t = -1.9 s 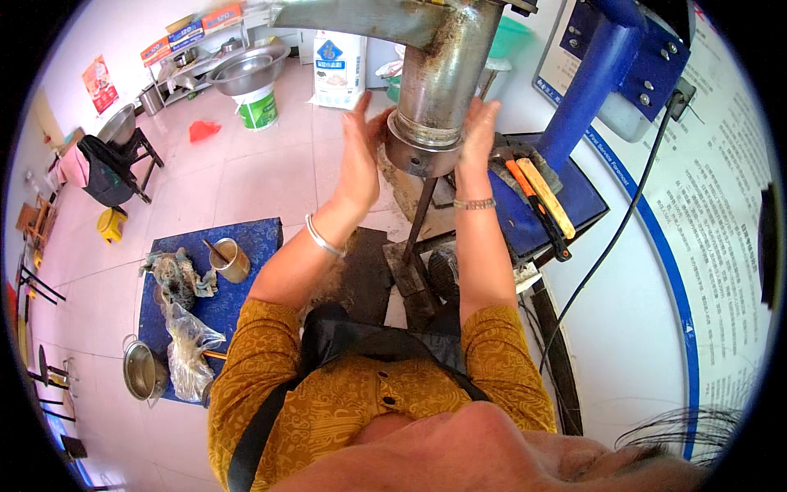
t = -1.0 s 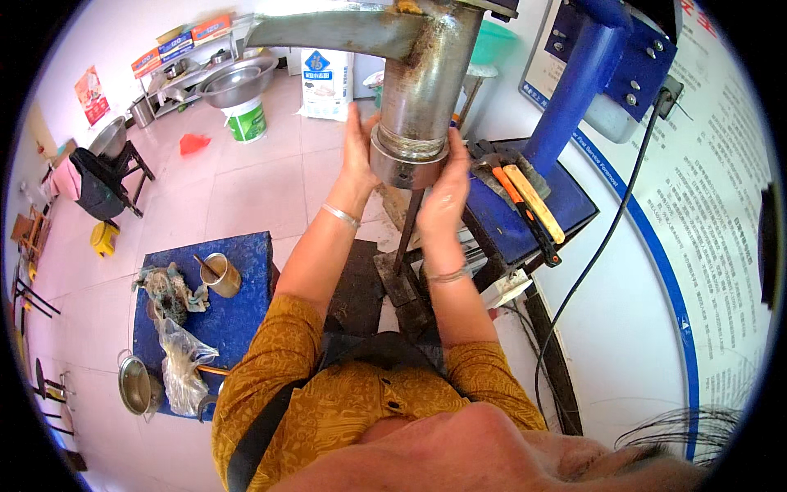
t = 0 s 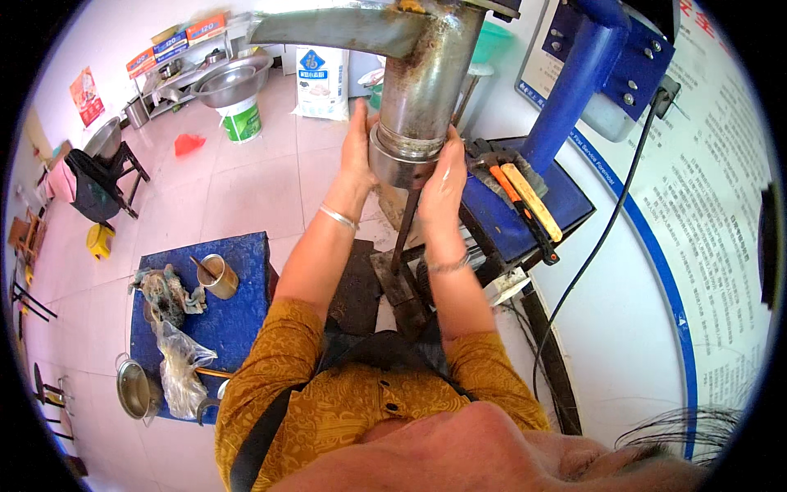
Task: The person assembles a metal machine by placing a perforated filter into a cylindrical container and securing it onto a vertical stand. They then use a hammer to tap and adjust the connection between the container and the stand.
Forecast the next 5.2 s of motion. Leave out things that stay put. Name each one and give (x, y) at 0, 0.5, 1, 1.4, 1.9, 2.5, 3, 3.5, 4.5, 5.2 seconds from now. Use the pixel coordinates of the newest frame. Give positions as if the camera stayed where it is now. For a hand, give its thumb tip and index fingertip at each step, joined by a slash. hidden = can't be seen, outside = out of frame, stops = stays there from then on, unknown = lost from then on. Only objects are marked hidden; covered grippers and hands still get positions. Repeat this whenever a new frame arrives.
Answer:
round steel threaded cap: (401, 169) (416, 166) (402, 169) (419, 168) (412, 166) (421, 168) (409, 165) (424, 168) (416, 169) (406, 168)
left hand: (358, 103)/(399, 106) (365, 138)/(382, 114) (345, 124)/(362, 101) (384, 145)/(372, 114) (345, 125)/(379, 105) (382, 135)/(379, 101) (373, 83)/(419, 104) (393, 159)/(376, 114) (380, 146)/(375, 119) (360, 120)/(376, 109)
right hand: (447, 141)/(444, 125) (474, 124)/(444, 109) (450, 143)/(439, 122) (468, 116)/(432, 109) (474, 129)/(441, 119) (473, 119)/(431, 114) (458, 146)/(457, 125) (448, 105)/(422, 96) (463, 107)/(430, 97) (462, 132)/(436, 121)

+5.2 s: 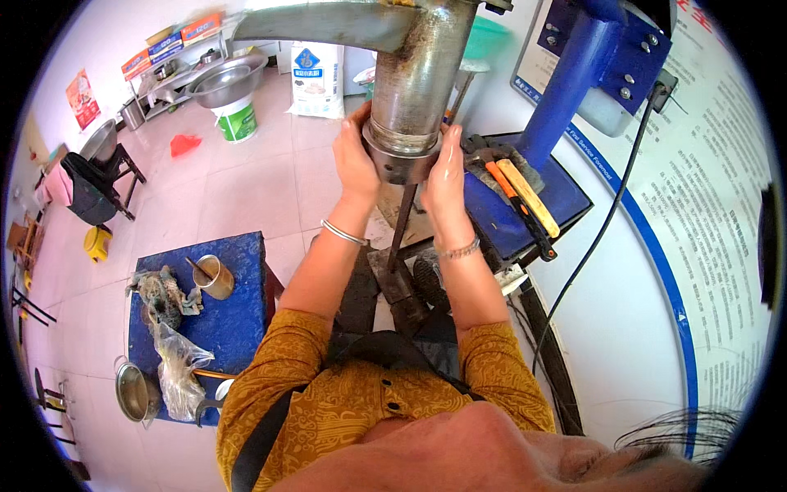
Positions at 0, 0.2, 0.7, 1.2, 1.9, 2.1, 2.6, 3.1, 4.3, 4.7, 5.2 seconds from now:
round steel threaded cap: (400, 164) (402, 163) (407, 164) (396, 162) (386, 162) (398, 163) (395, 161) (392, 160) (410, 162) (406, 164) (422, 159)
left hand: (352, 116)/(369, 104) (344, 108)/(380, 106) (350, 142)/(357, 116) (355, 121)/(376, 104) (334, 114)/(358, 101) (363, 142)/(363, 113) (337, 118)/(369, 106) (332, 114)/(367, 101) (355, 133)/(366, 101) (361, 132)/(367, 104) (360, 124)/(363, 94)
right hand: (456, 127)/(431, 116) (451, 139)/(439, 121) (480, 110)/(439, 99) (457, 107)/(416, 97) (442, 139)/(438, 116) (465, 133)/(441, 117) (479, 155)/(450, 134) (450, 163)/(442, 136) (473, 137)/(441, 117) (471, 142)/(439, 122) (466, 141)/(437, 121)

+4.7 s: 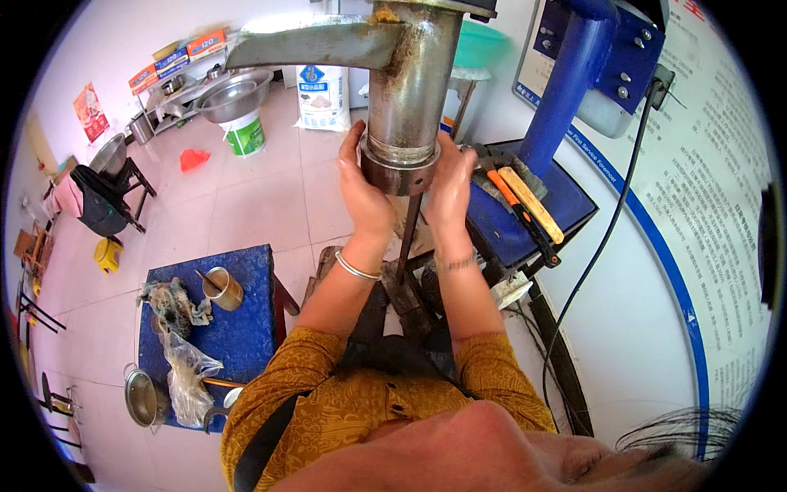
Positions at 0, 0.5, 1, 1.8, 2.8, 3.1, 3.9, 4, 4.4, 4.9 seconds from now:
round steel threaded cap: (398, 176) (414, 170) (397, 174) (415, 170) (399, 171) (385, 167) (411, 152) (423, 151) (390, 176) (404, 169)
left hand: (352, 146)/(358, 118) (350, 139)/(353, 109) (333, 124)/(324, 101) (365, 143)/(347, 108) (397, 147)/(360, 106) (353, 106)/(390, 107) (382, 118)/(405, 115) (393, 118)/(415, 115) (342, 128)/(397, 118) (350, 138)/(383, 128)
right hand: (462, 150)/(430, 132) (457, 149)/(428, 131) (472, 164)/(435, 135) (463, 127)/(419, 118) (433, 120)/(409, 117) (468, 148)/(466, 148) (544, 222)/(542, 191) (548, 225)/(543, 195) (526, 229)/(534, 195) (513, 239)/(522, 204)

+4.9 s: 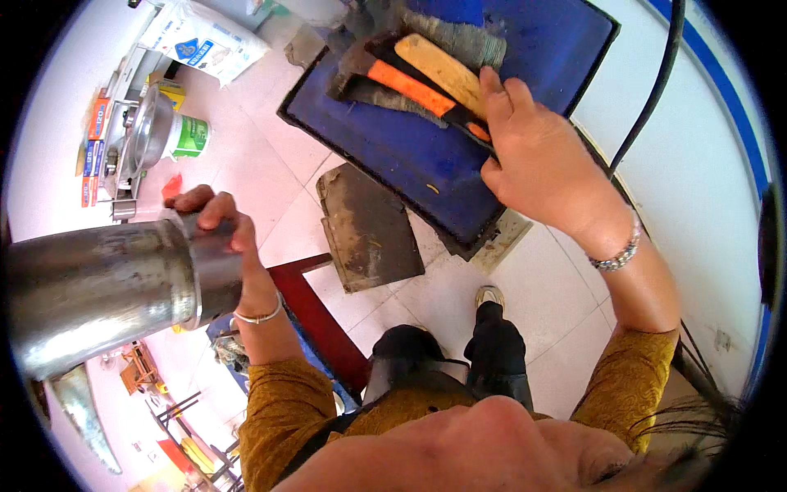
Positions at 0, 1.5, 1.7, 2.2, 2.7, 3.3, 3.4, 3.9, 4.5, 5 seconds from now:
round steel threaded cap: (211, 268) (232, 257) stops
orange-handled claw hammer: (433, 102) (472, 293) (482, 318) (440, 365) (615, 367) (573, 345) (572, 342) (555, 354) (555, 347) (429, 357)
dark metal hook spanner: hidden hidden hidden hidden (418, 432) (302, 355) (300, 361) (282, 360) (266, 349) (254, 354)
left hand: (163, 242)/(166, 203) (331, 375)/(317, 373) (334, 372)/(321, 370) (339, 380)/(332, 384) (492, 406)/(460, 405) (419, 378)/(385, 384) (423, 387)/(389, 394) (413, 391)/(382, 397) (351, 404)/(333, 403) (320, 402)/(304, 396)
right hand: (503, 150)/(495, 75) (515, 366)/(540, 357) (519, 386)/(539, 377) (482, 426)/(505, 418) (566, 418)/(577, 421) (543, 392)/(554, 396) (541, 390)/(552, 394) (529, 397)/(539, 401) (529, 390)/(538, 394) (408, 405)/(428, 398)

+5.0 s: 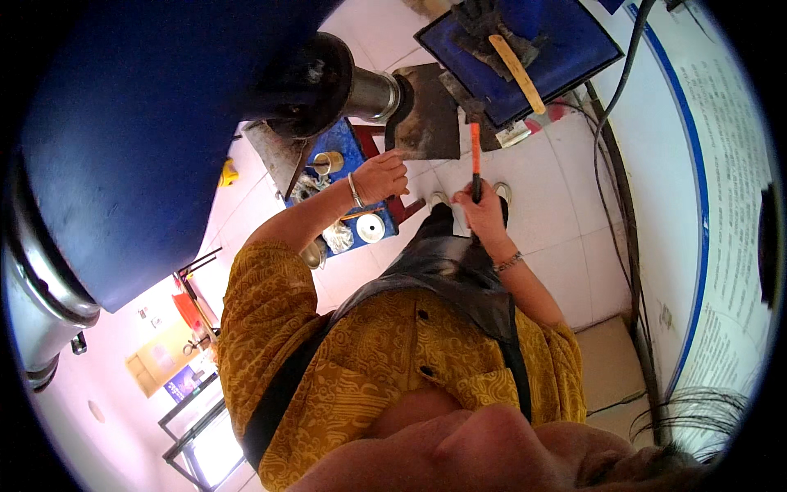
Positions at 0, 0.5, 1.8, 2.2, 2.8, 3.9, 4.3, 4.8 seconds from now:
orange-handled claw hammer: (476, 162) (426, 166) (482, 239) (400, 212) (439, 228) (437, 265) (326, 294) (285, 275)
dark metal hook spanner: (392, 145) (403, 143) (412, 125) (403, 121) (396, 129) (325, 310) (343, 359) (292, 333)
left hand: (404, 190)/(399, 183) (399, 175)/(407, 170) (427, 127)/(420, 131) (413, 129)/(411, 133) (405, 136)/(402, 137) (331, 315)/(338, 321) (347, 361)/(350, 366) (297, 335)/(298, 340)
right hand: (457, 192)/(466, 194) (398, 188)/(408, 189) (471, 245)/(475, 249) (408, 227)/(414, 229) (421, 238)/(422, 240) (434, 274)/(440, 278) (330, 301)/(334, 303) (287, 282)/(291, 283)

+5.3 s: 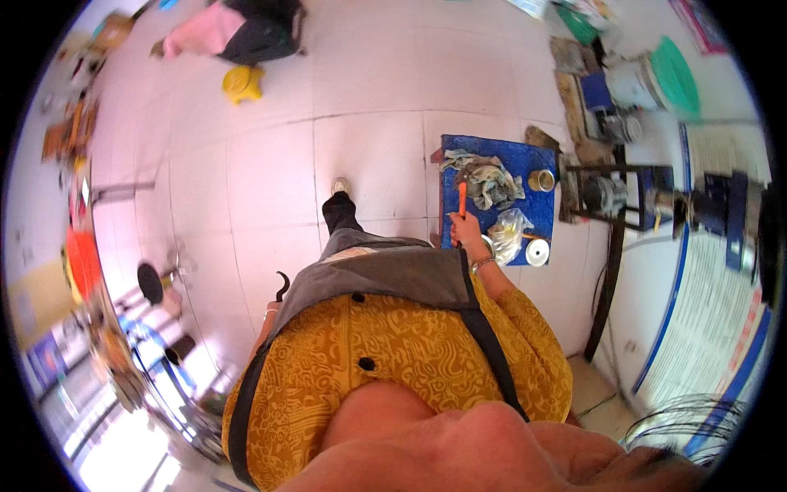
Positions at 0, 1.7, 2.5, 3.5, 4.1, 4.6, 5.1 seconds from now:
orange-handled claw hammer: (462, 205) (494, 151) (533, 152) (554, 149) (579, 122) (583, 133) (590, 126)
dark metal hook spanner: (280, 294) (610, 126) (634, 187) (636, 190) (632, 188) (625, 187) (625, 187)
left hand: (284, 296)/(283, 302) (613, 134)/(608, 127) (639, 197)/(634, 192) (638, 195)/(634, 187) (632, 198)/(629, 189) (622, 191)/(621, 188) (622, 189)/(619, 186)
right hand: (452, 213)/(455, 220) (495, 139)/(491, 137) (539, 148)/(536, 145) (559, 144)/(555, 140) (584, 114)/(581, 109) (589, 128)/(585, 125) (599, 127)/(595, 123)

